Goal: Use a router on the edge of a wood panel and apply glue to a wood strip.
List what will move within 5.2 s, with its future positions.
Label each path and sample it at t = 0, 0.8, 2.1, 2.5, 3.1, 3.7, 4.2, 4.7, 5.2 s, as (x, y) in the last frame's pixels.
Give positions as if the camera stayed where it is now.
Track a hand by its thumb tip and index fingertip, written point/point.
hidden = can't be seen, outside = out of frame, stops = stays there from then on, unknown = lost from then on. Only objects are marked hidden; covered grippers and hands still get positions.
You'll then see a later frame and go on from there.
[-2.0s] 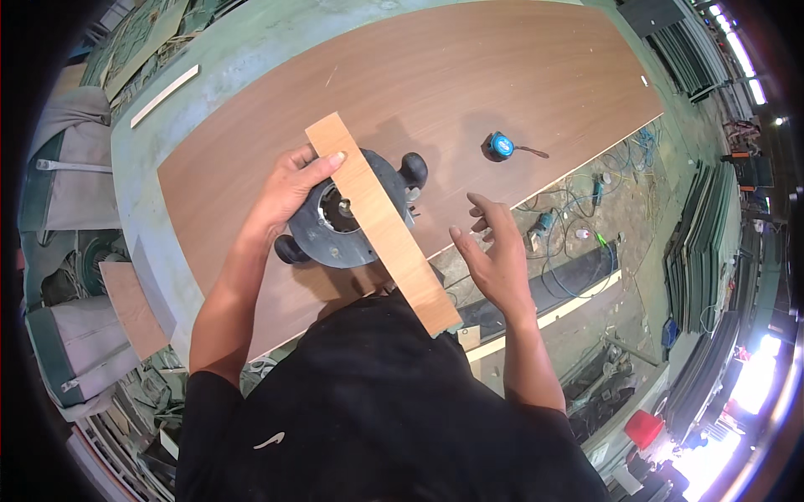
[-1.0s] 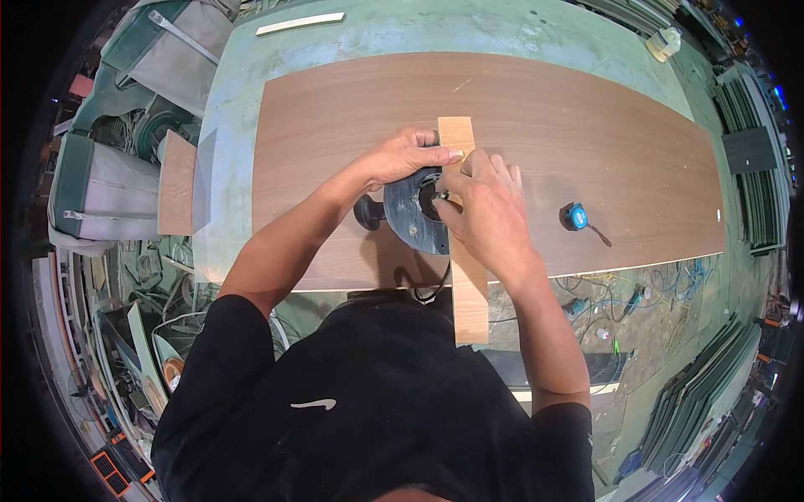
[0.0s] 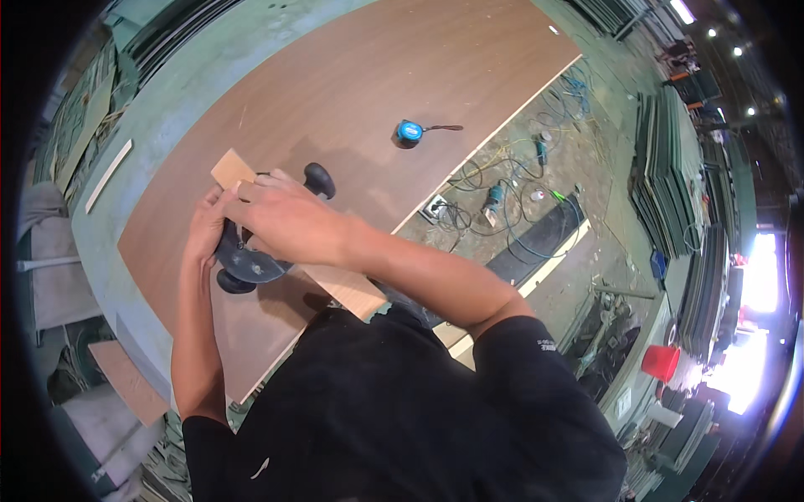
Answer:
light orange wood strip: (308, 251) (302, 243) hidden hidden (294, 240) (294, 240) (294, 240) (290, 233) (282, 223)
white glue bottle with red nozzle: (536, 196) (536, 196) (536, 196) (535, 197) (528, 187) (381, 161) (353, 178) (331, 182) (331, 182)
left hand: (236, 184)/(245, 187) (208, 170)/(226, 174) (416, 261)/(419, 264) (406, 254)/(405, 252) (445, 390)/(441, 389) (237, 342)/(222, 336) (194, 226)/(183, 219) (239, 176)/(246, 179) (240, 179)/(252, 183)
right hand: (261, 233)/(244, 215) (430, 276)/(430, 260) (536, 209)/(546, 208) (532, 200)/(538, 199) (529, 191)/(531, 180) (380, 173)/(378, 146) (361, 184)/(363, 161) (325, 254)/(322, 244) (322, 248)/(327, 252)

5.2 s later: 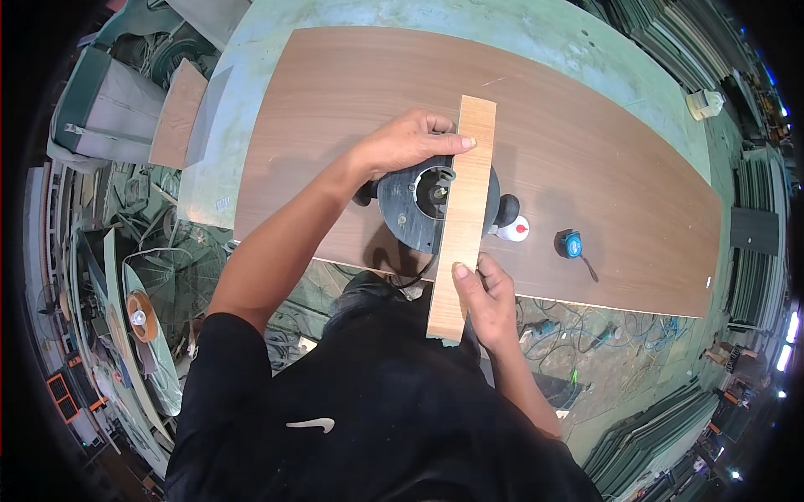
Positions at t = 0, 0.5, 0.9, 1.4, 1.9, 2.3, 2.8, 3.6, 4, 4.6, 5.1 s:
right hand: (460, 265)/(454, 267) (455, 276)/(450, 271) (456, 277)/(450, 270) (454, 280)/(449, 271) (453, 281)/(448, 273) (453, 283)/(448, 276) (495, 270)/(488, 260) (506, 245)/(542, 234) (500, 234)/(529, 217) (499, 233)/(522, 217) (502, 233)/(516, 221)

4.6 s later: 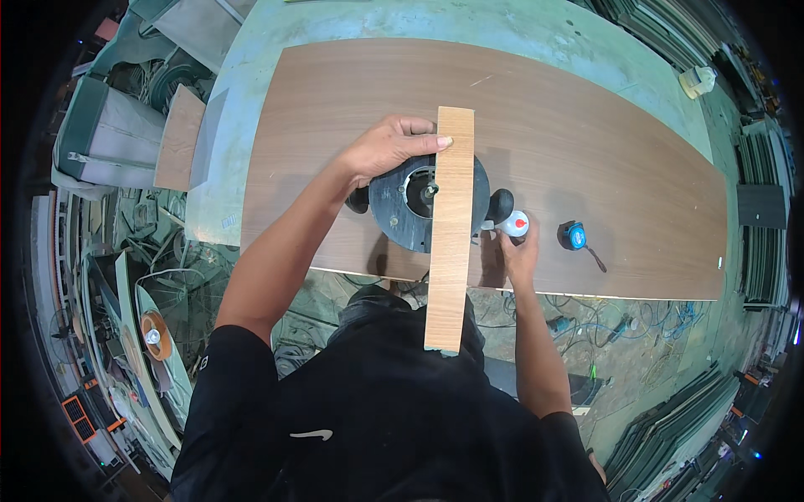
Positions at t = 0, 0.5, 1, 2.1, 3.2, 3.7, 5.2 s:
white glue bottle with red nozzle: (515, 223) (514, 224) (515, 224) (527, 211) (578, 223) (579, 264) (308, 306)
right hand: (500, 231)/(523, 213) (503, 230)/(516, 217) (502, 231)/(518, 216) (515, 231)/(527, 194) (516, 239)/(524, 200) (512, 277)/(526, 231) (406, 292)/(386, 275)

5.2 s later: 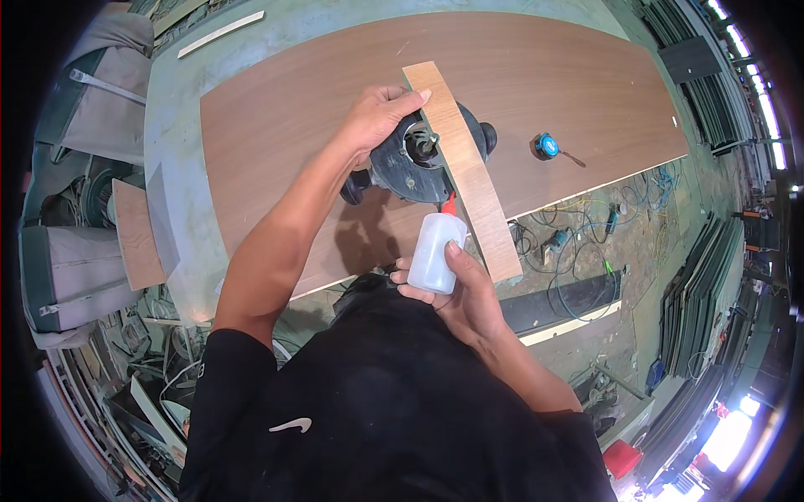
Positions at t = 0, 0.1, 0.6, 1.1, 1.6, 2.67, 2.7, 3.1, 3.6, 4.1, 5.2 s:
white glue bottle with red nozzle: (437, 251) (438, 251) (442, 282) (540, 243) (521, 162) (346, 104) (348, 104) (371, 99) (375, 101) (372, 102) (559, 88)
left hand: (429, 94)/(429, 110) (429, 94)/(428, 110) (429, 93)/(428, 110) (430, 95)/(426, 108) (413, 87)/(396, 65) (362, 132)/(359, 92) (362, 133)/(360, 92) (366, 129)/(371, 97) (365, 130)/(373, 97) (371, 125)/(369, 98) (449, 215)/(384, 154)
right hand: (454, 241)/(420, 241) (455, 241)/(420, 241) (444, 296)/(437, 251) (537, 277)/(530, 205) (521, 179)/(518, 125) (436, 103)/(446, 119) (436, 102)/(445, 118) (436, 99)/(440, 112) (437, 101)/(441, 111) (443, 102)/(446, 112) (534, 101)/(543, 82)

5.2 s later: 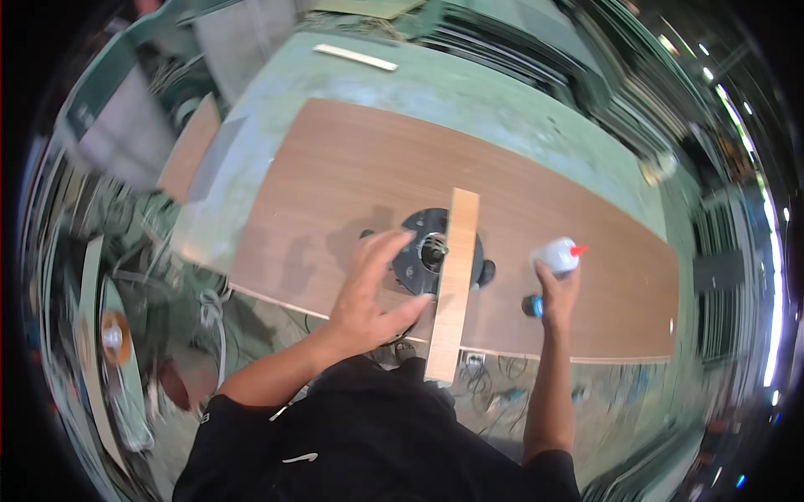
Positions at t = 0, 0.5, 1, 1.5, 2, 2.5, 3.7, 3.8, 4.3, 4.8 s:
grey-green laminated strip: hidden hidden hidden hidden hidden hidden (242, 450) (236, 469) outside (261, 486)
left hand: (421, 306)/(404, 239) (326, 402)/(301, 395) (367, 467)/(363, 469) (358, 481)/(361, 478) outside (356, 489)/(358, 487) (276, 472)/(268, 470) (252, 473)/(240, 467) (197, 501)/(194, 491) (303, 501)/(281, 470)
right hand: (540, 262)/(557, 250) (542, 258)/(555, 247) (565, 268)/(571, 267) (489, 349)/(492, 342) (322, 425)/(319, 419) (289, 399)/(285, 390) (251, 444)/(254, 441) (252, 465)/(252, 457) outside outside/(302, 474)

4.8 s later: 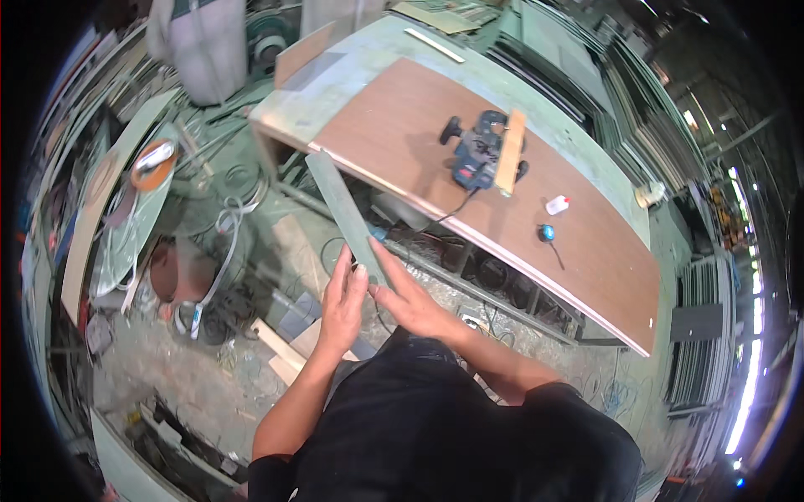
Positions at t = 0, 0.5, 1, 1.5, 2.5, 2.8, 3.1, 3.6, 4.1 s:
grey-green laminated strip: (345, 216) (546, 143) (526, 139) (515, 143) (548, 202) (514, 213) (519, 203) (517, 207) (512, 213)
left hand: (366, 270)/(351, 239) (490, 118)/(490, 109) (509, 126)/(528, 122) (503, 130)/(529, 134) (457, 133)/(457, 133) (452, 131)/(452, 134) (448, 125)/(449, 127) (453, 127)/(451, 129) (454, 132)/(452, 133)
right hand: (376, 287)/(378, 237) (539, 181)/(546, 169) (515, 171)/(536, 166) (502, 163)/(527, 164) (527, 218)/(530, 227) (499, 234)/(517, 237) (506, 203)/(510, 205) (498, 188)/(491, 192) (496, 233)/(514, 236)

